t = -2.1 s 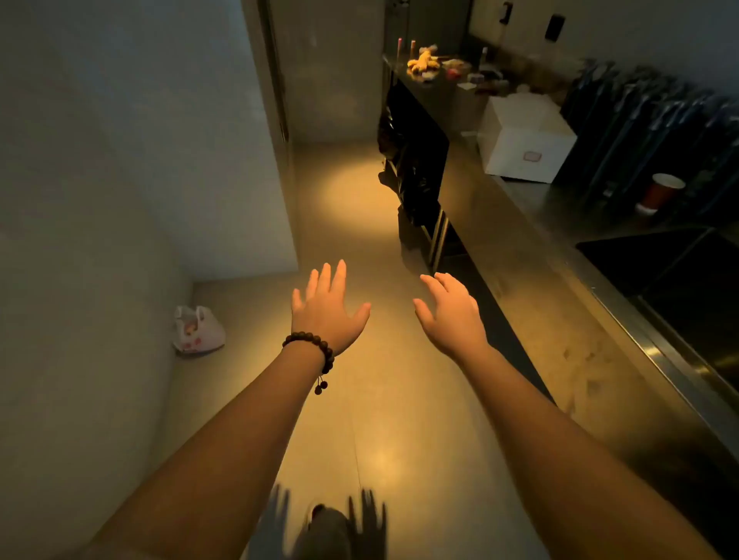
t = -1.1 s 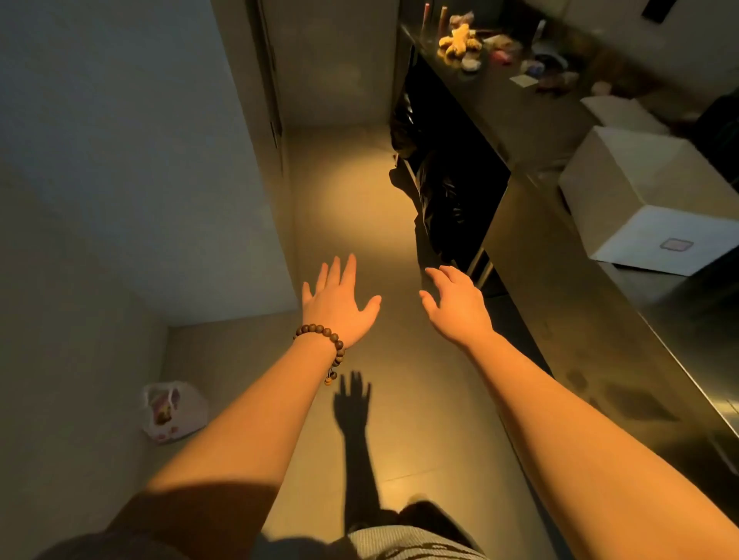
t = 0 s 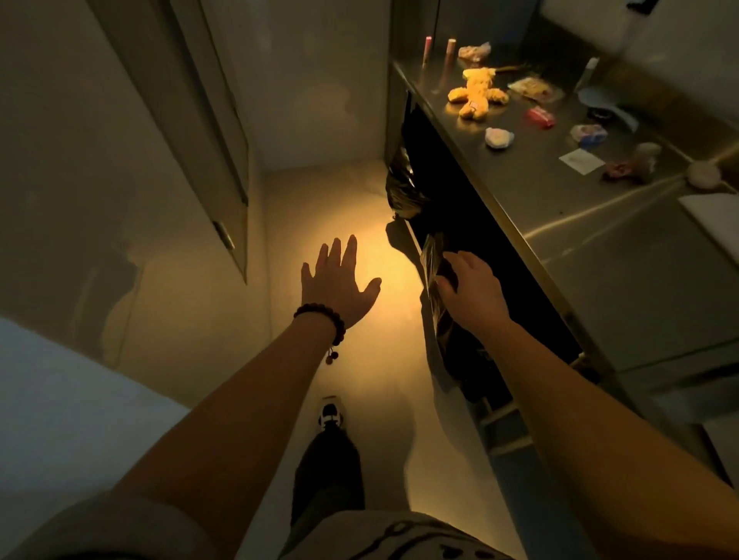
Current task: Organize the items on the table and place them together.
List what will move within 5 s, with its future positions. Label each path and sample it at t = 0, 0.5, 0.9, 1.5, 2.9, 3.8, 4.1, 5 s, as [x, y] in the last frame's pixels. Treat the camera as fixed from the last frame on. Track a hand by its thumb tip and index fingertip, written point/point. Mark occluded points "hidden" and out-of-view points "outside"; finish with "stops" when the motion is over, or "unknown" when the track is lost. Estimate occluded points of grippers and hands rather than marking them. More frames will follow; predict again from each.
tan teddy bear: [477, 94] [477, 94] [477, 94] [477, 94] [519, 101] [557, 96] [554, 85] [555, 85]
red snack packet: [540, 117] [540, 117] [540, 117] [540, 117] [539, 111] [573, 109] [571, 99] [574, 97]
pastel round pouch: [499, 139] [499, 139] [499, 139] [499, 139] [528, 121] [565, 116] [559, 108] [567, 110]
yellow and white snack bag: [535, 89] [535, 89] [535, 89] [535, 89] [535, 89] [549, 71] stops
left hand: [375, 275]/[349, 235] [382, 159]/[372, 134] [434, 115]/[433, 89] [486, 91]/[492, 71] [512, 103]/[520, 85] [552, 95]/[556, 82] [545, 82]/[548, 73] [435, 49]/[430, 24]
right hand: [439, 275]/[449, 252] [436, 154]/[446, 144] [473, 135]/[484, 127] [512, 114]/[528, 110] [518, 108]/[546, 105] [555, 100]/[579, 105] [550, 96]/[572, 95] [451, 55]/[464, 43]

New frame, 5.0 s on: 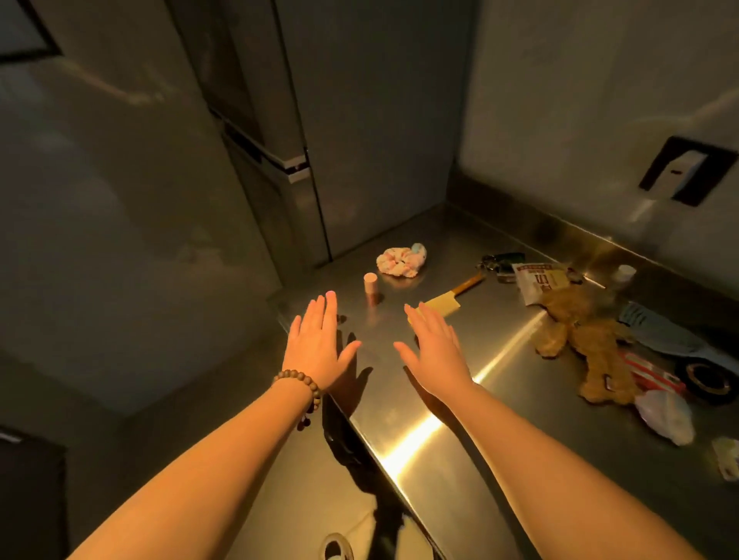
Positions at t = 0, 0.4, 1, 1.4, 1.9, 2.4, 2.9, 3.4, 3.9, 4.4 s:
pink lipstick tube: [332, 303] [332, 303] [403, 273] [607, 303] outside outside outside stops
beige lipstick tube: [371, 285] [371, 285] [429, 272] [663, 316] outside outside outside stops
cartoon tissue pack: [727, 457] [727, 457] [727, 457] [727, 457] [727, 457] [727, 457] [727, 457] [723, 436] [718, 416] [696, 397]
left hand: [359, 337]/[332, 290] [340, 312]/[329, 271] [413, 283]/[402, 266] [612, 316]/[617, 300] outside outside outside outside outside outside
right hand: [395, 338]/[407, 303] [358, 297]/[364, 259] [422, 282]/[426, 272] [636, 327]/[641, 309] outside outside outside outside outside outside

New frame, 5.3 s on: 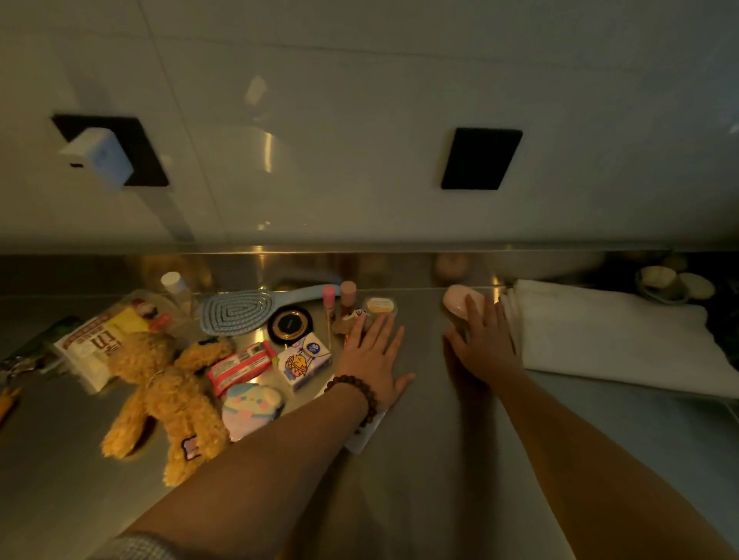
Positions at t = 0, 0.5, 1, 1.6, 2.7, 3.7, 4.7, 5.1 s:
tan teddy bear: [171, 396] [171, 396] [171, 396] [171, 396] [171, 396] [218, 388] [234, 352] [231, 353]
pastel pink scrunchie: outside outside outside outside outside [123, 411] [150, 398] [147, 396]
yellow comb with wooden handle: [7, 404] [7, 404] [7, 404] [7, 404] outside [187, 491] hidden hidden
pink oval case: [463, 301] [412, 303] [398, 303] [407, 306] stops
keys with dark green strap: [35, 352] [35, 352] [35, 352] [35, 352] [35, 352] [35, 352] [95, 320] [93, 323]
left hand: [417, 368]/[402, 320] [400, 363]/[381, 319] [391, 362]/[371, 320] [288, 366]/[266, 324] outside [80, 491]/[80, 397] [115, 380]/[88, 326] [117, 383]/[91, 332]
right hand: [448, 333]/[471, 299] [403, 327]/[419, 294] [388, 328]/[403, 296] [313, 349]/[324, 311] outside [117, 456]/[128, 404] [153, 399]/[184, 357] [148, 410]/[168, 350]

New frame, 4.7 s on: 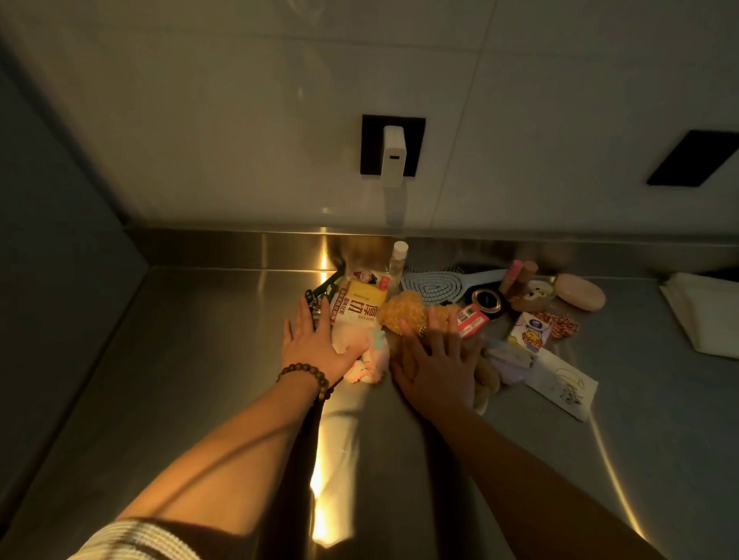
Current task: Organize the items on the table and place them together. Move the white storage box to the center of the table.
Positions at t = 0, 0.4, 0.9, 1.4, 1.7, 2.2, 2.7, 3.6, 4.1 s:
tan teddy bear: [421, 326] [422, 328] [437, 343] stops
pastel pink scrunchie: [367, 360] [373, 358] [372, 366] [372, 375] stops
left hand: [366, 340]/[324, 295] [375, 342]/[334, 300] [411, 370]/[370, 321] [536, 414]/[482, 357] [639, 458]/[582, 384] outside outside outside outside
right hand: [393, 358]/[406, 325] [396, 367]/[409, 317] [444, 376]/[459, 334] [546, 408]/[552, 367] [655, 456]/[667, 418] outside outside outside outside

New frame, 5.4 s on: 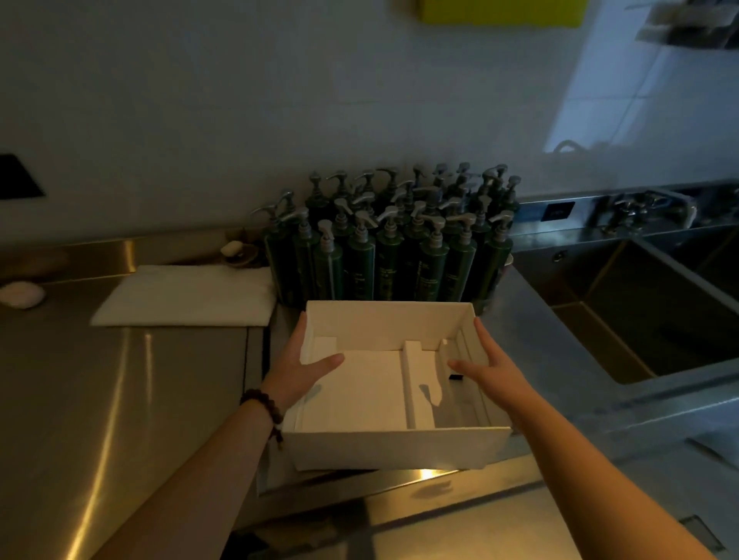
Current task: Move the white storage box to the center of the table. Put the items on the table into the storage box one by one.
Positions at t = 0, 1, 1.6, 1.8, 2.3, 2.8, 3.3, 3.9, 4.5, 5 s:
white storage box: [393, 384] outside outside outside outside outside outside outside stops
left hand: [342, 354]/[311, 307] outside outside outside outside outside outside outside outside outside
right hand: [445, 355]/[474, 311] [40, 421]/[48, 352] outside outside [41, 326]/[87, 284] [18, 353]/[63, 312] [65, 343]/[111, 308] outside/[18, 282] outside outside

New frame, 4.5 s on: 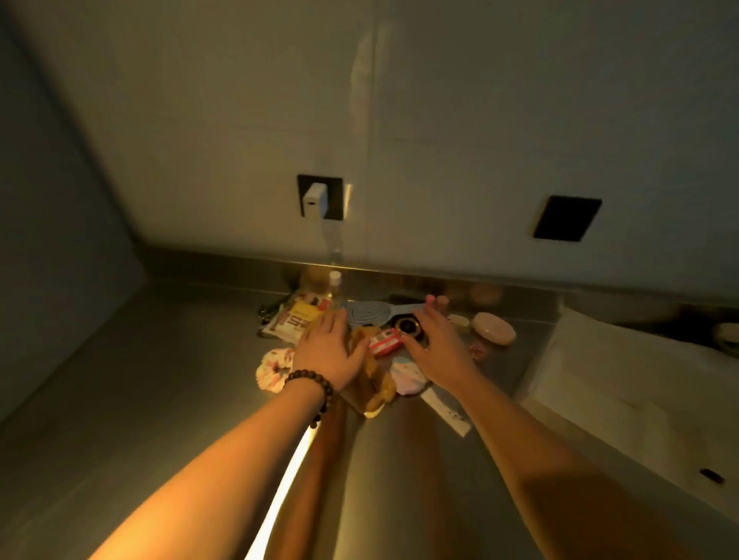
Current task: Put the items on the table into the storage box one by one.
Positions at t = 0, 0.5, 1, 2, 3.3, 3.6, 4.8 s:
tan teddy bear: [367, 367] [341, 344] [344, 337] [461, 312] [670, 434] stops
pastel pink scrunchie: [275, 369] [300, 365] [299, 369] [401, 306] [639, 339] [652, 355] [578, 359]
left hand: [368, 335]/[344, 303] [327, 381]/[298, 348] [304, 382]/[292, 356] [383, 320]/[384, 310] [616, 342]/[623, 331] [628, 359]/[634, 346] [569, 361]/[557, 314]
right hand: [402, 331]/[412, 306] [345, 373]/[348, 334] [355, 352]/[353, 323] [478, 337]/[481, 296] [659, 357]/[692, 305] [646, 363]/[655, 343] [590, 369]/[592, 348]

